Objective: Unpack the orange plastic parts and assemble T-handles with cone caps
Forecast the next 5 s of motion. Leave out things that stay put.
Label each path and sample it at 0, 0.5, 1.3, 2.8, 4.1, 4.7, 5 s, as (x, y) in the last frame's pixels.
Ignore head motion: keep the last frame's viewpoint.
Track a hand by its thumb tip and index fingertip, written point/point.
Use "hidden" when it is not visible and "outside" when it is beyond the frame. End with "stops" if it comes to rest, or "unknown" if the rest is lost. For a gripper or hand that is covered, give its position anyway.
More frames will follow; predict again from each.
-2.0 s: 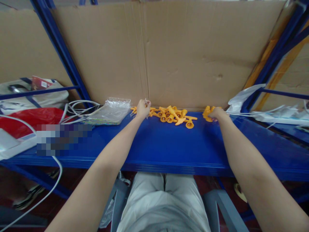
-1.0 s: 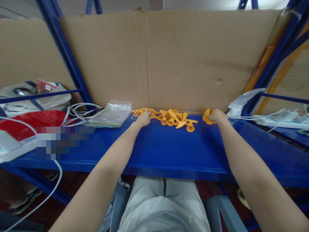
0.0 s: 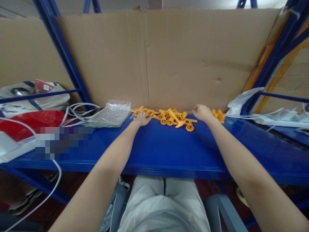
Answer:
orange T-handle corkscrew: hidden (178, 116) (182, 104) (164, 110) (159, 109) (145, 105) (146, 107)
orange cone cap: hidden (180, 118) (186, 104) (175, 109) (196, 104) (212, 116) (219, 121)
left hand: (151, 117)/(146, 111) (150, 117)/(145, 109) (161, 111)/(163, 105) (164, 112)/(166, 114) (158, 110)/(160, 109) (147, 109)/(150, 107) (147, 110)/(150, 109)
right hand: (193, 111)/(193, 111) (177, 120)/(175, 117) (177, 109)/(177, 106) (175, 112)/(174, 108) (193, 105)/(192, 103) unknown

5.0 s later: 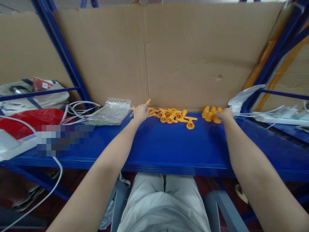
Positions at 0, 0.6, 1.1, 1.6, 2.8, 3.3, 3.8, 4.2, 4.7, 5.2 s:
orange T-handle corkscrew: hidden hidden hidden hidden (173, 112) (169, 109) (166, 110) stops
orange cone cap: hidden hidden hidden hidden (179, 113) (177, 109) (174, 111) stops
left hand: (147, 108)/(149, 106) (148, 113)/(146, 109) (148, 113)/(146, 110) (155, 113)/(157, 108) (167, 121)/(169, 115) (164, 112)/(168, 107) (165, 113)/(168, 112) stops
right hand: (218, 117)/(216, 113) (216, 110)/(218, 109) (196, 106)/(194, 106) (176, 116)/(170, 110) (178, 115)/(176, 112) (178, 111)/(173, 109) (172, 113)/(169, 110) (173, 114)/(169, 112) stops

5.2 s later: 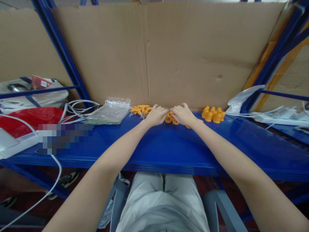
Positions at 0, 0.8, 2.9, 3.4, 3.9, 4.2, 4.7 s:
orange T-handle corkscrew: (165, 111) (165, 112) (159, 106) (156, 107) (153, 103) (149, 104) (148, 106)
orange cone cap: (173, 112) (174, 112) hidden (224, 121) stops
left hand: (166, 114)/(168, 113) (169, 113)/(172, 112) (159, 109)/(160, 107) (155, 108)/(157, 106) (152, 107)/(154, 105) (152, 109)/(152, 105) (152, 113)/(149, 109)

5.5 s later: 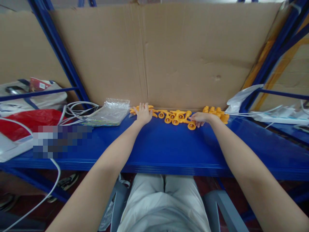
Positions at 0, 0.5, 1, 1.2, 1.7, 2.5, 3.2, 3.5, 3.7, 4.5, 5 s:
orange T-handle corkscrew: (197, 121) (182, 107) (171, 113) (171, 114) (167, 112) (166, 114) (161, 117) (166, 115) (165, 114) (167, 114) (169, 115)
orange cone cap: (192, 125) (189, 109) (179, 113) (178, 115) (175, 113) (173, 113) (171, 113) (173, 114) (173, 114) (174, 114) (176, 115)
left hand: (151, 110)/(148, 103) (165, 112)/(171, 103) (169, 114)/(172, 113) (168, 115)/(170, 116) (165, 115)/(168, 115) (171, 113)/(168, 117) (173, 112)/(165, 117) (167, 116)/(165, 118) (166, 115)/(164, 116) (170, 113)/(169, 117) (170, 116)/(169, 117)
right hand: (186, 121)/(190, 123) (188, 111)/(184, 107) (176, 113)/(173, 112) (176, 116)/(175, 116) (175, 114)/(173, 113) (172, 113)/(170, 113) (172, 110)/(168, 112) (174, 115)/(171, 114) (173, 116)/(169, 112) (173, 113)/(170, 113) (174, 117)/(173, 115)

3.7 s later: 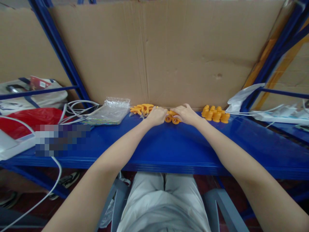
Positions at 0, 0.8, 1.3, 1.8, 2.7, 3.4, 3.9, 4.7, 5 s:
orange T-handle corkscrew: (166, 113) (167, 113) (169, 114) (170, 113) (163, 116) (157, 106) (153, 104) (147, 103) (148, 104)
orange cone cap: (173, 113) (174, 113) (176, 114) (177, 113) (172, 114) (198, 104) (204, 114) stops
left hand: (166, 114)/(165, 115) (171, 112)/(169, 116) (170, 115)/(169, 116) (174, 114)/(171, 117) (170, 116)/(165, 117) (161, 109)/(160, 110) (152, 107)/(154, 105) (148, 113)/(149, 107) (150, 114)/(149, 107)
right hand: (174, 115)/(169, 111) (174, 111)/(170, 112) (174, 116)/(173, 114) (178, 113)/(177, 113) (170, 116)/(171, 114) (194, 105)/(196, 104) (201, 111)/(204, 111) (201, 111)/(203, 110) (189, 108)/(189, 107)

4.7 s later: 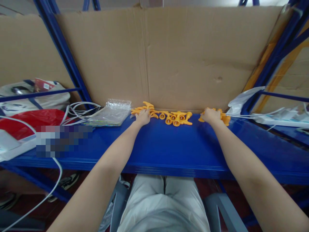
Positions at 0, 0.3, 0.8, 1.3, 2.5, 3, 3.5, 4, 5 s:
orange T-handle corkscrew: hidden hidden hidden (178, 113) (167, 114) (167, 114) (167, 115) (168, 115) (155, 109)
orange cone cap: hidden hidden (177, 122) (184, 113) (175, 115) (175, 115) (175, 116) (175, 115) (200, 108)
left hand: (149, 115)/(150, 109) (151, 116)/(150, 109) (151, 116)/(150, 110) (151, 113)/(150, 106) (165, 116)/(167, 116) (167, 116)/(168, 116) (168, 117)/(167, 117) (169, 117)/(169, 116) (153, 111)/(157, 110)
right hand: (202, 113)/(204, 113) (190, 110)/(190, 110) (174, 123)/(173, 122) (183, 111)/(178, 112) (173, 116)/(171, 114) (173, 116)/(171, 114) (174, 117)/(172, 115) (175, 116)/(172, 115) (197, 109)/(197, 105)

